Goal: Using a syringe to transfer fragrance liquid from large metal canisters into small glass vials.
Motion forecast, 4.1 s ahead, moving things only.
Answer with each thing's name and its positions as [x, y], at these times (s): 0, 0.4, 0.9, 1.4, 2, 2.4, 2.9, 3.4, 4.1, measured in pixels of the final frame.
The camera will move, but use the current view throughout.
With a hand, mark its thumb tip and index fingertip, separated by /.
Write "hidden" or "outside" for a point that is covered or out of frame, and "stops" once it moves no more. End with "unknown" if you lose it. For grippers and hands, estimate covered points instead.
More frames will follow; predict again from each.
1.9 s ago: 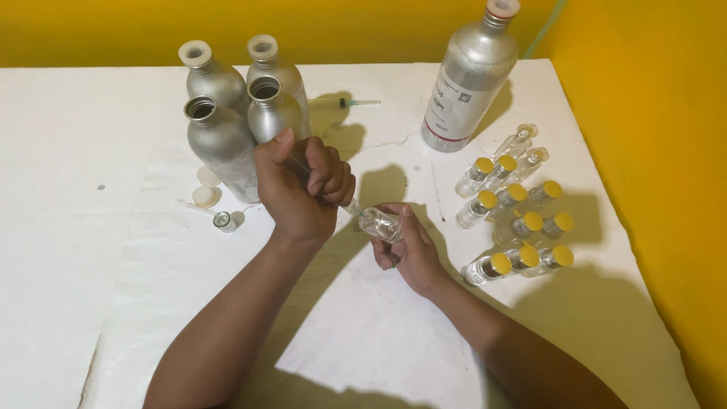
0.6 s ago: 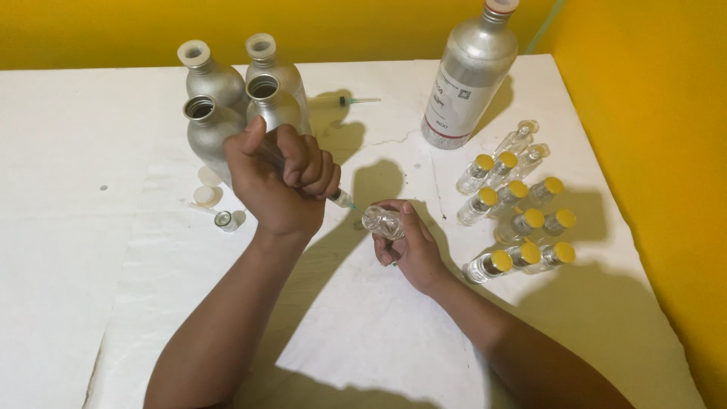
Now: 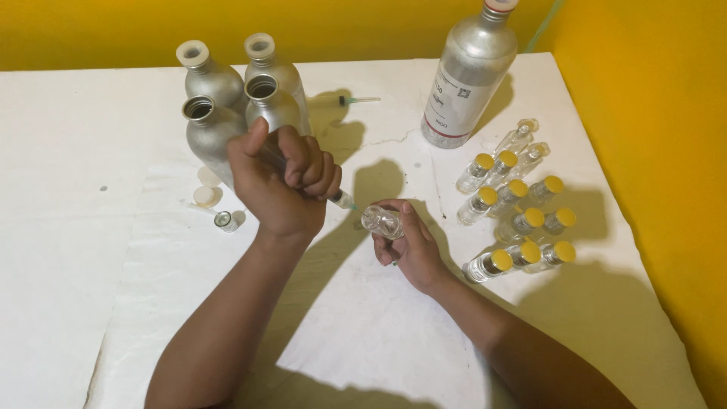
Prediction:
left hand: [251, 121]/[282, 179] [242, 118]/[275, 177] [251, 121]/[279, 178] [270, 126]/[295, 180] [270, 127]/[295, 180] [263, 123]/[289, 178] [276, 124]/[297, 181] [266, 121]/[291, 180] [267, 126]/[288, 182]
right hand: [411, 202]/[373, 205] [412, 202]/[374, 204] [411, 202]/[374, 204] [412, 201]/[375, 204] [408, 202]/[374, 203] [377, 232]/[379, 202] [369, 241]/[381, 199] stops

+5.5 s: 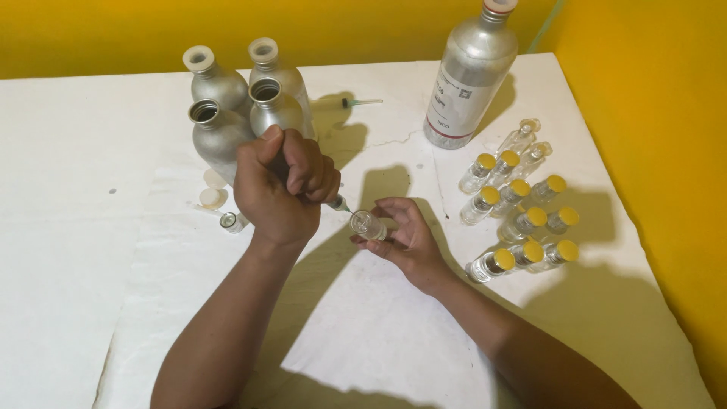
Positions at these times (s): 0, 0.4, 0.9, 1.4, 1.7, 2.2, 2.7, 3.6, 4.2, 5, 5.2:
clear plastic syringe: [306, 174] [305, 172] [304, 173] [299, 168] [226, 155] [122, 162] [98, 140] [184, 31] [210, 31] [212, 41] [213, 41]
left hand: [272, 129]/[291, 186] [269, 127]/[289, 184] [270, 128]/[288, 183] [259, 126]/[283, 177] [160, 168]/[185, 138] [47, 174]/[79, 149] [37, 143]/[53, 118] [144, 8]/outside outside stops
right hand: [370, 242]/[380, 202] [371, 241]/[381, 201] [371, 241]/[380, 201] [372, 241]/[380, 200] [372, 248]/[378, 204] [374, 248]/[375, 209] [372, 250]/[372, 214] stops

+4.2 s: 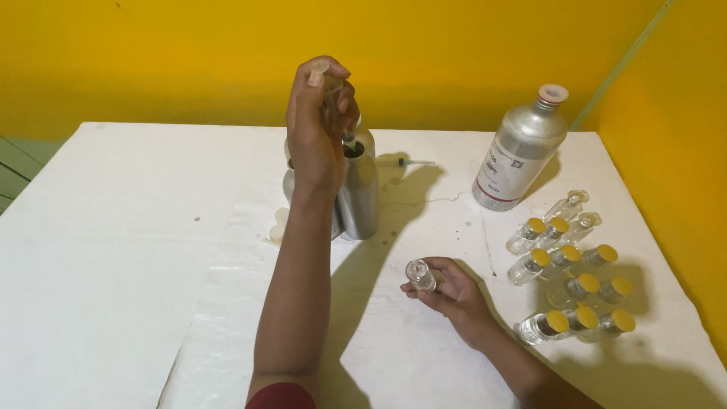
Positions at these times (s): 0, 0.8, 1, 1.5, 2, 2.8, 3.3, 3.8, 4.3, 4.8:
left hand: [317, 80]/[343, 76] [312, 79]/[339, 72] [315, 81]/[342, 73] [311, 78]/[338, 71] [307, 82]/[333, 73] [301, 79]/[332, 66] stops

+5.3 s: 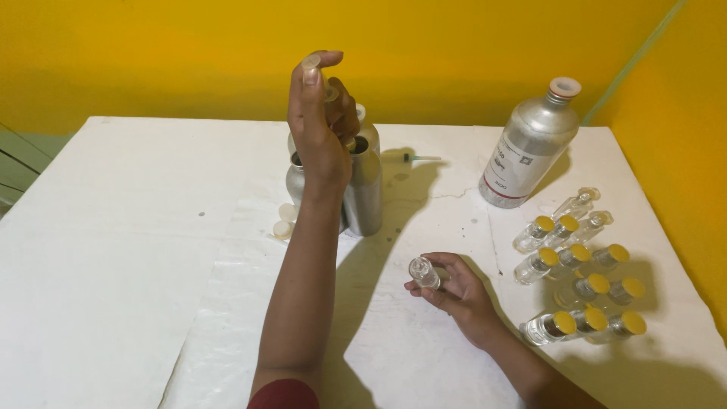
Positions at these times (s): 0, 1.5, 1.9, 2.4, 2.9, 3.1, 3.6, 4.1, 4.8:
left hand: [305, 76]/[339, 59] [300, 74]/[332, 56] [296, 76]/[328, 57] [285, 78]/[317, 53] [287, 78]/[319, 52] [286, 79]/[318, 51] [287, 80]/[317, 46] [303, 70]/[340, 45] [313, 67]/[352, 52]

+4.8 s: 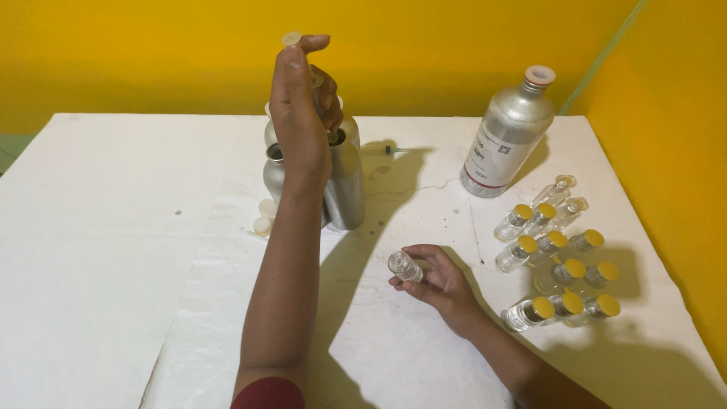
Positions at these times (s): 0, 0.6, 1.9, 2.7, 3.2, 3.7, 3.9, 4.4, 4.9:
clear plastic syringe: [318, 91] [300, 92] [358, 201] [368, 206] stops
small uncapped glass vial: [406, 268] [406, 268] [429, 243] [424, 249] stops
left hand: [285, 59]/[326, 44] [261, 67]/[301, 45] [295, 171]/[345, 216] [328, 169]/[362, 219] stops
right hand: [407, 289]/[406, 251] [407, 290]/[407, 252] [421, 257]/[435, 231] [416, 262]/[432, 236] [416, 263]/[432, 236] [416, 263]/[430, 234] [417, 264]/[429, 235] [443, 244]/[431, 222] [453, 242]/[425, 228]

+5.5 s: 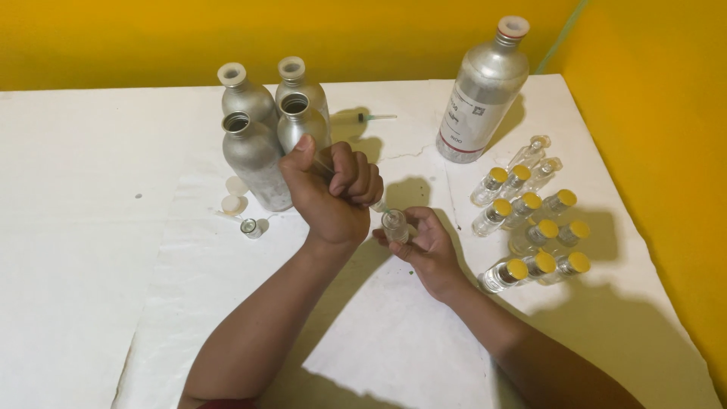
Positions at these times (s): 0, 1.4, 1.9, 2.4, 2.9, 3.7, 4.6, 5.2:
left hand: [301, 136]/[332, 191] [312, 137]/[336, 189] [312, 138]/[336, 188] [311, 137]/[334, 186] [310, 138]/[333, 186] [316, 137]/[334, 186] [323, 138]/[339, 187] [326, 139]/[338, 187]
right hand: [392, 244]/[403, 214] [428, 216]/[396, 215] [428, 216]/[395, 217] [428, 216]/[396, 216] [427, 216]/[397, 216] [414, 224]/[392, 210] [388, 248]/[393, 217] [391, 248]/[394, 218]

